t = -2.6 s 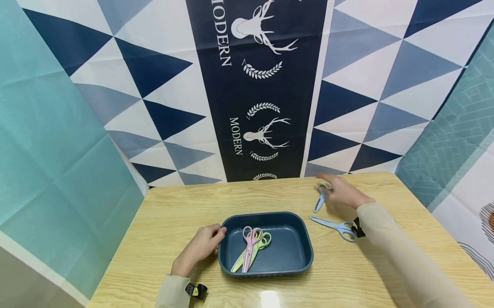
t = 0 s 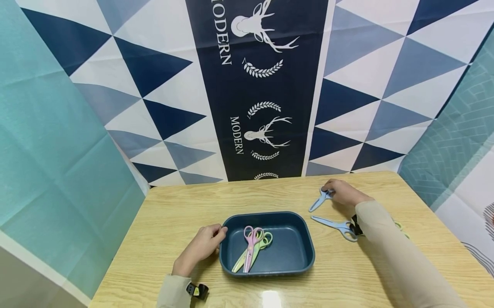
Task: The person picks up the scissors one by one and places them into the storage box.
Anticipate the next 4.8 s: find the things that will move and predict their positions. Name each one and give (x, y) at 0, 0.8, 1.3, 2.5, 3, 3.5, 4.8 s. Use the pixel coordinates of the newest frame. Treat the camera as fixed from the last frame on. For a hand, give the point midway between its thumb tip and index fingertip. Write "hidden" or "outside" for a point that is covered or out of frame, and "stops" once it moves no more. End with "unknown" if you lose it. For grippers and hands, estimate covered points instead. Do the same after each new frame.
light blue scissors: (323, 198) (320, 199) (321, 198) (314, 193) (308, 193) (308, 193) (294, 200)
right hand: (334, 193) (334, 196) (337, 195) (328, 190) (322, 190) (321, 190) (308, 194)

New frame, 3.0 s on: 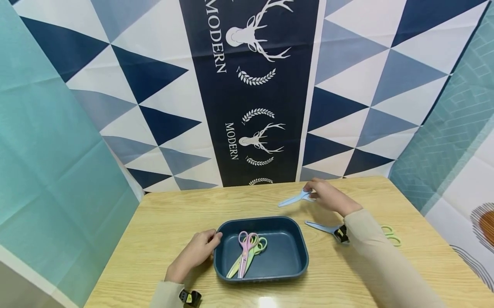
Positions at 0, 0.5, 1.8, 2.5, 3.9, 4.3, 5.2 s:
light blue scissors: (301, 197) (300, 197) (286, 203) (278, 207) (265, 218) (261, 222) (252, 236)
right hand: (315, 194) (314, 194) (302, 198) (294, 201) (279, 210) (276, 215) (265, 226)

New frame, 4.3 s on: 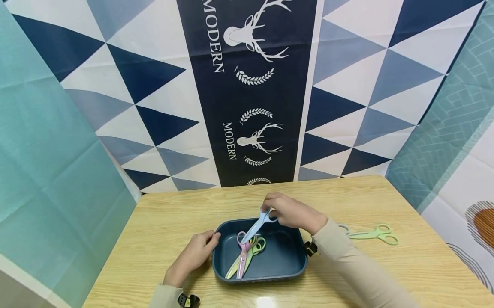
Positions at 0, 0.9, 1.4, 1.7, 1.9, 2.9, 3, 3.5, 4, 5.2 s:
light blue scissors: (260, 222) (250, 236) (250, 241) (250, 243) (249, 245) (242, 252) stops
right hand: (274, 215) (264, 226) (262, 232) (261, 235) (259, 237) (255, 240) (255, 240) (253, 238) (259, 231) (278, 215)

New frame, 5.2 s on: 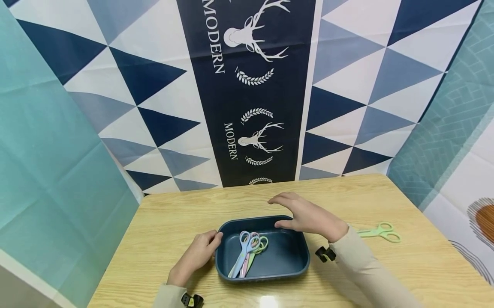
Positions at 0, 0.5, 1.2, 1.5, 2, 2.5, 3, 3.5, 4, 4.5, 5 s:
right hand: (280, 213) (291, 211) (307, 209) (314, 210) (322, 215) (332, 217) (342, 218) (347, 221) (348, 225) (350, 228) (350, 230)

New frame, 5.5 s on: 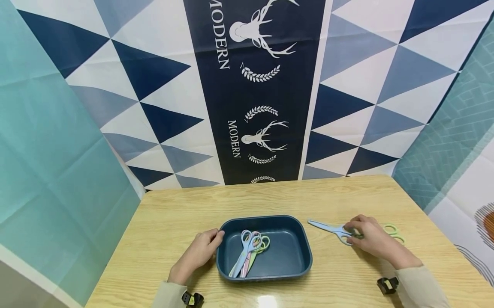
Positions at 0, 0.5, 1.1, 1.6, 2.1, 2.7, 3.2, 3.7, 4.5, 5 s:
light blue scissors: (335, 230) (337, 231) (336, 231) (336, 235) (336, 235) (337, 236) (338, 235) (339, 232) (342, 225) (342, 218)
right hand: (353, 235) (352, 235) (352, 236) (351, 237) (352, 236) (352, 235) (353, 233) (355, 231) (359, 224) (359, 217)

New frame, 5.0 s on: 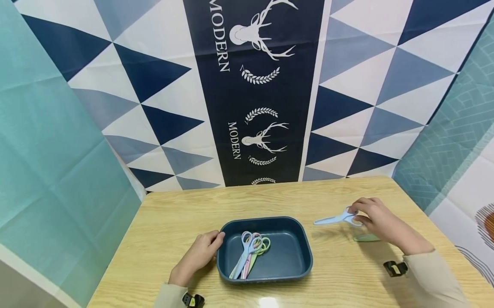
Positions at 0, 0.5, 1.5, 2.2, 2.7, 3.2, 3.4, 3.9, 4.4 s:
light blue scissors: (341, 218) (338, 215) (326, 211) (316, 211) (314, 210) (308, 209) (304, 210) (299, 211) (296, 212)
right hand: (359, 218) (355, 213) (342, 209) (334, 207) (331, 206) (326, 206) (323, 206) (317, 206) (313, 207)

